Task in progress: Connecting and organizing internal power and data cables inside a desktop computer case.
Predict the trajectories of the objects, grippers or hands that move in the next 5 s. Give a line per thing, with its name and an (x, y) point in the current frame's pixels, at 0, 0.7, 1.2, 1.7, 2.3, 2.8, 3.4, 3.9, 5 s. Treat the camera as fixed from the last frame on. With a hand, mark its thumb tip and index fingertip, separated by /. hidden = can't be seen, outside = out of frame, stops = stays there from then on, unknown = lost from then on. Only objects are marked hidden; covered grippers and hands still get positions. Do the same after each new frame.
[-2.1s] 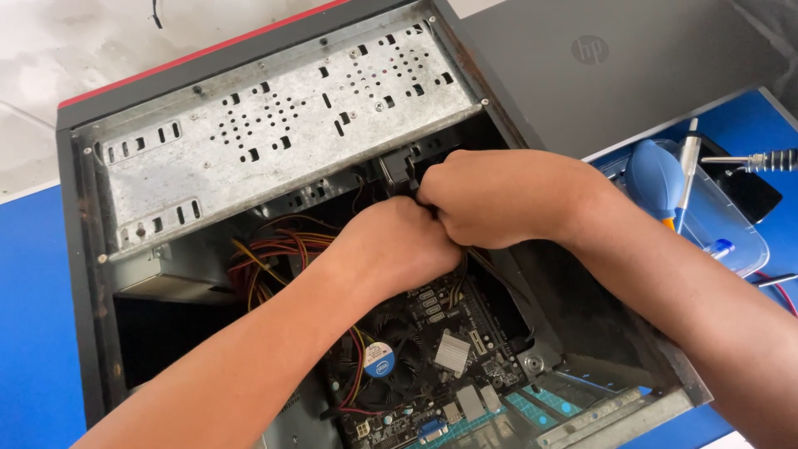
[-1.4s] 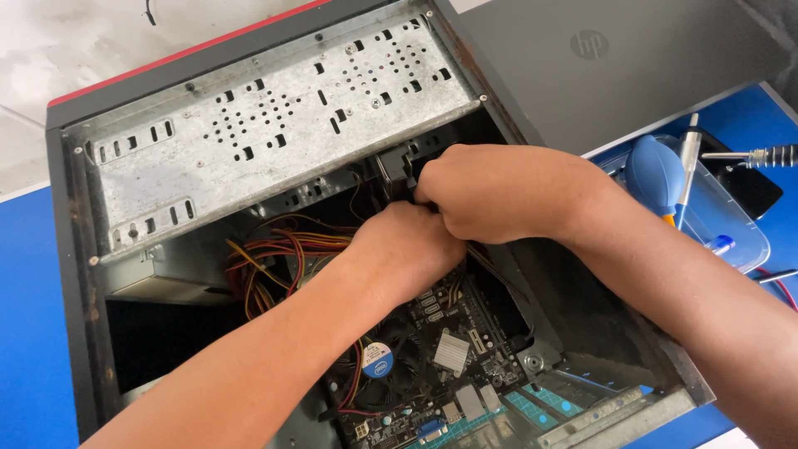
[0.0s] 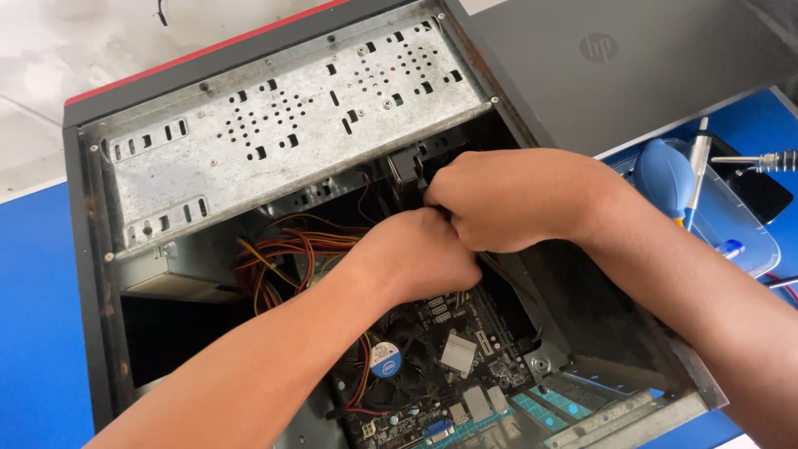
left hand: (441, 241)/(438, 277) (445, 247)/(449, 279) (450, 260)/(456, 281) (445, 249)/(451, 267) (448, 248)/(450, 272) (443, 248)/(448, 273) (441, 243)/(445, 275) (443, 238)/(446, 274) (445, 244)/(450, 271)
right hand: (474, 200)/(473, 225) (470, 205)/(467, 228) (465, 211)/(464, 232) (463, 206)/(464, 229) (457, 207)/(467, 230) stops

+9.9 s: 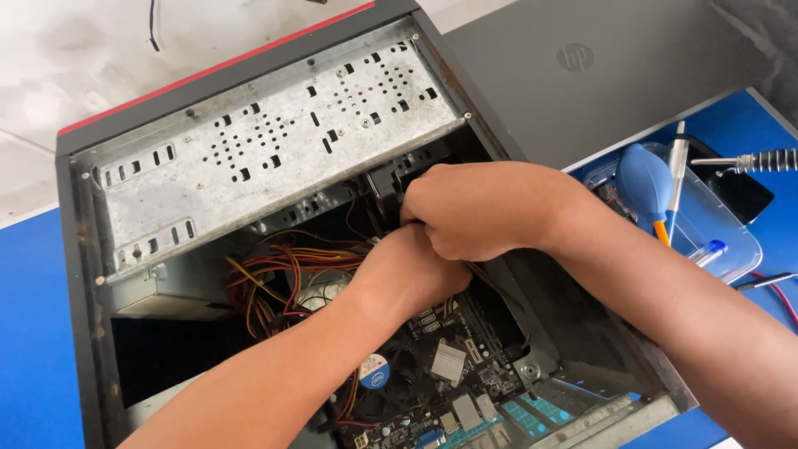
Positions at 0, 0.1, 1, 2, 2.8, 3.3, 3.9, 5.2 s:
dark SATA data cable: (493, 284) (493, 284) (498, 292) (506, 301) hidden hidden hidden (474, 283)
left hand: (437, 254)/(437, 279) (440, 255)/(436, 282) (454, 277)/(441, 284) (466, 254)/(440, 258) (425, 231)/(414, 235) (487, 242)/(474, 251) (480, 242)/(472, 257) (395, 174)/(421, 189)
right hand: (440, 214)/(431, 237) (435, 213)/(429, 237) (433, 216)/(414, 247) (447, 210)/(450, 235) (438, 229)/(440, 247) (485, 222)/(517, 236) (462, 155)/(434, 146) (448, 220)/(443, 192)

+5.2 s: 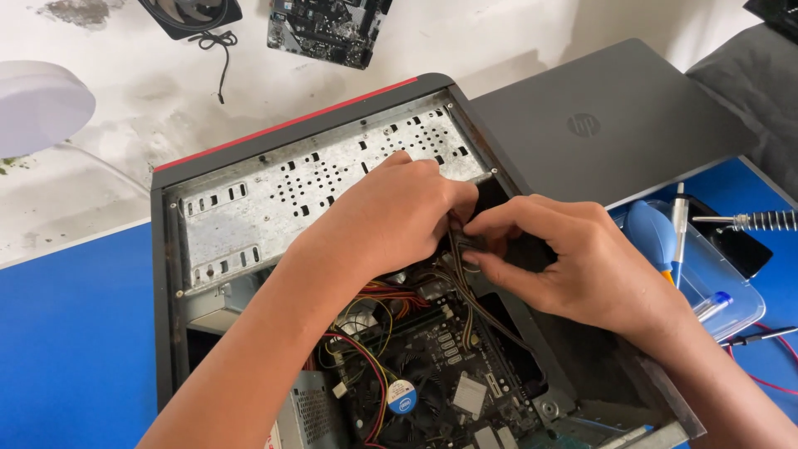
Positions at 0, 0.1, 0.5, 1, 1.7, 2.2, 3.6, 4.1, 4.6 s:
SATA power cable with black connector: (464, 243) (464, 244) (465, 260) (470, 253) (474, 196) (466, 194) (490, 229) (491, 245) (480, 240)
left hand: (428, 219)/(450, 232) (429, 220)/(450, 232) (430, 227)/(453, 242) (454, 247)/(439, 253) (458, 216)/(456, 262) (454, 212)/(456, 253) (479, 253)/(462, 267) (466, 274)/(454, 267) (461, 275)/(444, 272)
right hand: (476, 259)/(472, 235) (477, 261)/(473, 237) (475, 281)/(469, 255) (475, 266)/(468, 244) (501, 213)/(480, 190) (488, 220)/(482, 224) (470, 251)/(455, 227) (482, 270)/(475, 238) (481, 264)/(464, 232)

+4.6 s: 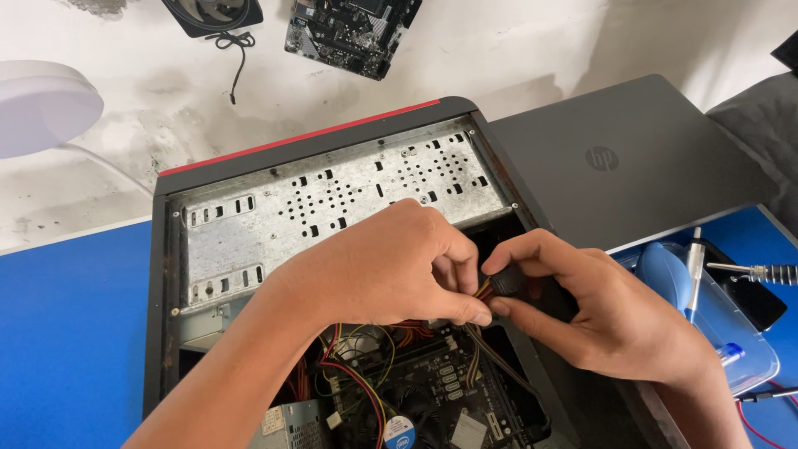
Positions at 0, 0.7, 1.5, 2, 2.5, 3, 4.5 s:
SATA power cable with black connector: (505, 283) (479, 324) (480, 326) (488, 327) (488, 339) (487, 329) (491, 323)
yellow-black power cable with white connector: (340, 413) (340, 413) (340, 413) (340, 413) (340, 413) hidden (360, 340)
bundle of red, orange and yellow power wires: (404, 328) (404, 328) (404, 328) (404, 328) (404, 328) (404, 328) (323, 311)
left hand: (484, 322)/(465, 315) (446, 297)/(468, 315) (459, 296)/(467, 304) (470, 327)/(475, 337) (490, 367)/(475, 350) (451, 336)/(465, 331) (343, 425)/(361, 399)
right hand: (502, 307)/(486, 271) (488, 345)/(484, 315) (486, 345)/(492, 327) (485, 358)/(489, 332) (486, 375)/(499, 339) (484, 352)/(499, 337) (535, 346)/(543, 366)

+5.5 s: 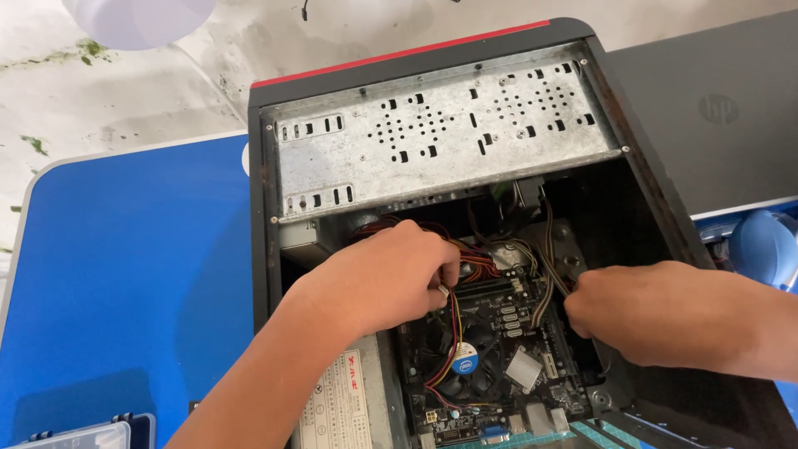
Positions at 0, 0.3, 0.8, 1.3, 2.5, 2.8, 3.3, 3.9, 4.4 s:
yellow-black power cable with white connector: (443, 291) (447, 285) (422, 275) (428, 286) (413, 328) (415, 327) (411, 324) (398, 320) (397, 332)
bundle of red, orange and yellow power wires: (405, 231) (412, 227) (432, 240) (422, 240) (396, 238) stops
left hand: (433, 295)/(440, 294) (433, 283)/(434, 286) (404, 252)/(401, 260) (389, 299)/(384, 289) (415, 342)/(402, 342) (406, 324)/(412, 333) (398, 315)/(377, 344) (377, 276)/(393, 273) (387, 281)/(398, 287)
right hand: (636, 319)/(615, 338) (606, 299)/(612, 325) (619, 299)/(612, 322) (459, 312)/(476, 296) (421, 338)/(420, 334) (429, 328)/(429, 331) (411, 328)/(409, 316) (413, 323)/(427, 327) (402, 345)/(407, 334)

